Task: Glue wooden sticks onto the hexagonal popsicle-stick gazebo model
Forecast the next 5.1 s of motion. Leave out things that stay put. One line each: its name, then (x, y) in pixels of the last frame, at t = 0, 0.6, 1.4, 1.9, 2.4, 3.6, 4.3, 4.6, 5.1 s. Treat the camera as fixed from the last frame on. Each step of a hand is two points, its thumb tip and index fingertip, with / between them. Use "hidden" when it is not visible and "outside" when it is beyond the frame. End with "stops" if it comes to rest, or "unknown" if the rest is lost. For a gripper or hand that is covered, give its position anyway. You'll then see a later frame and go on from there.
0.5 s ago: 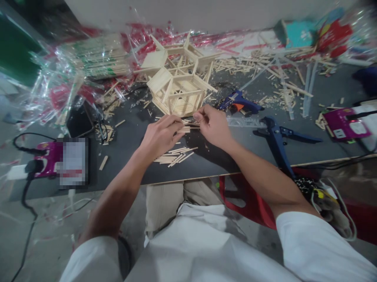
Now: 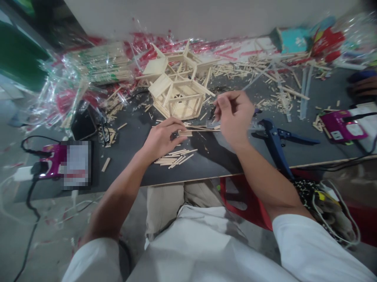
blue hot glue gun: (234, 104) (234, 104) (235, 103) (236, 103) (245, 91) (239, 89) (217, 100) stops
small panel of wooden sticks: (183, 134) (179, 128) (174, 118) (174, 117) (177, 122) (180, 122) stops
left hand: (186, 137)/(186, 131) (182, 137)/(181, 129) (179, 123)/(174, 117) (178, 122)/(172, 118) (178, 125)/(176, 120) (181, 127)/(180, 122) stops
right hand: (220, 95)/(217, 102) (193, 123)/(191, 124) (220, 110)/(234, 100) (230, 115)/(236, 103) (237, 102)/(247, 93) (229, 105)/(231, 97) (213, 114)/(222, 112) (211, 115)/(220, 114) (210, 115)/(220, 114)

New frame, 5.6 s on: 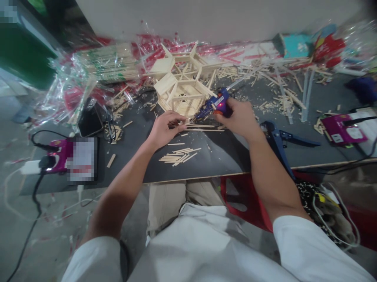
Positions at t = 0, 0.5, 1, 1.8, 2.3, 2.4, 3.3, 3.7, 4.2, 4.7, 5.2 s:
blue hot glue gun: (219, 102) (220, 101) (220, 101) (222, 100) (223, 100) (223, 100) (231, 105) stops
short wooden stick: (184, 136) (184, 136) (184, 136) (184, 136) (184, 136) (184, 136) (184, 136) (188, 130) (193, 122) stops
right hand: (214, 116)/(221, 113) (214, 115)/(221, 112) (214, 114)/(222, 112) (215, 113)/(226, 112) (216, 112)/(224, 111) (217, 113)/(225, 112) (197, 130)/(198, 130) (185, 137)/(183, 138) (197, 125)/(194, 126) (197, 120)/(195, 117) (197, 122)/(195, 118)

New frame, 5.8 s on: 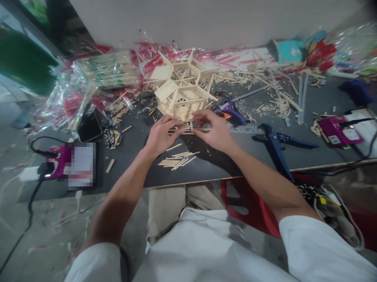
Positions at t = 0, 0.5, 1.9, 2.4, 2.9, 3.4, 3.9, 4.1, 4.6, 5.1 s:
right hand: (190, 131)/(191, 116) (188, 132)/(190, 119) (191, 133)/(188, 121) (191, 131)/(188, 120) (190, 131)/(188, 121) (191, 132)/(186, 124) (190, 131)/(188, 124) (189, 131)/(187, 125) (189, 131)/(186, 126) (187, 133)/(185, 128)

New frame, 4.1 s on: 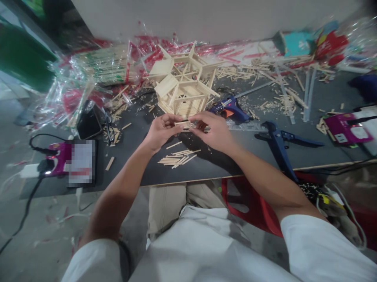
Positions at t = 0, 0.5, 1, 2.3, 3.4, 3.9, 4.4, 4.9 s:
left hand: (188, 129)/(181, 122) (189, 127)/(183, 125) (189, 128)/(183, 127) (189, 128)/(183, 127) (190, 130)/(184, 129) (190, 131)/(184, 129) (190, 130)/(184, 129) (180, 113)/(180, 124)

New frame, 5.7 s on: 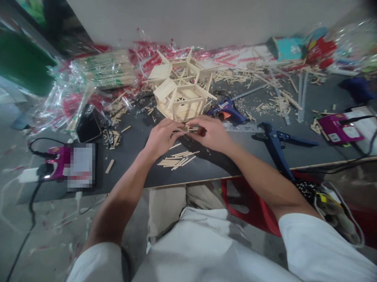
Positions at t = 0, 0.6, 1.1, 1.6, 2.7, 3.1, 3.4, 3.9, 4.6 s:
small panel of wooden sticks: (185, 129) (185, 130) (184, 132) (183, 133) (182, 129) (176, 126) (185, 130) (186, 128) (177, 120)
left hand: (182, 131)/(185, 129) (178, 129)/(182, 128) (176, 129)/(181, 128) (178, 131)/(181, 128) (178, 133)/(180, 127) (180, 129)/(180, 119) (185, 132)/(189, 129) (183, 130)/(185, 128) (181, 125)/(178, 121)
right hand: (188, 133)/(187, 128) (193, 132)/(186, 129) (187, 138)/(181, 129) (187, 136)/(183, 130) (189, 143)/(192, 141) (190, 127)/(195, 124) (184, 133)/(187, 127) (187, 136)/(188, 126) (197, 125)/(199, 124)

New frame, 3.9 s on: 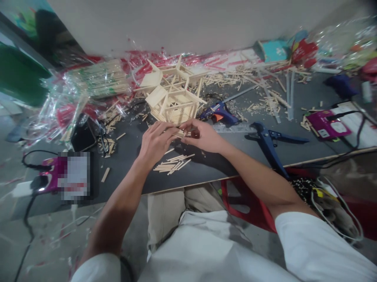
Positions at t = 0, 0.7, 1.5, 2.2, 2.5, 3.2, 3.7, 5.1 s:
small panel of wooden sticks: (180, 132) (170, 125) (168, 124) (169, 124) (172, 125) (174, 127) (174, 128) (179, 138)
left hand: (176, 134)/(179, 132) (174, 130)/(171, 126) (177, 129)/(169, 125) (177, 130)/(172, 126) (179, 132)/(175, 128) (181, 134)/(177, 130) (181, 135)/(177, 130) (187, 143)/(184, 135)
right hand: (181, 141)/(181, 130) (190, 129)/(192, 128) (273, 106)/(269, 104) (254, 105)/(253, 104) (245, 102)/(245, 96) (225, 108)/(229, 104) (238, 99)/(237, 97) (182, 141)/(181, 138)

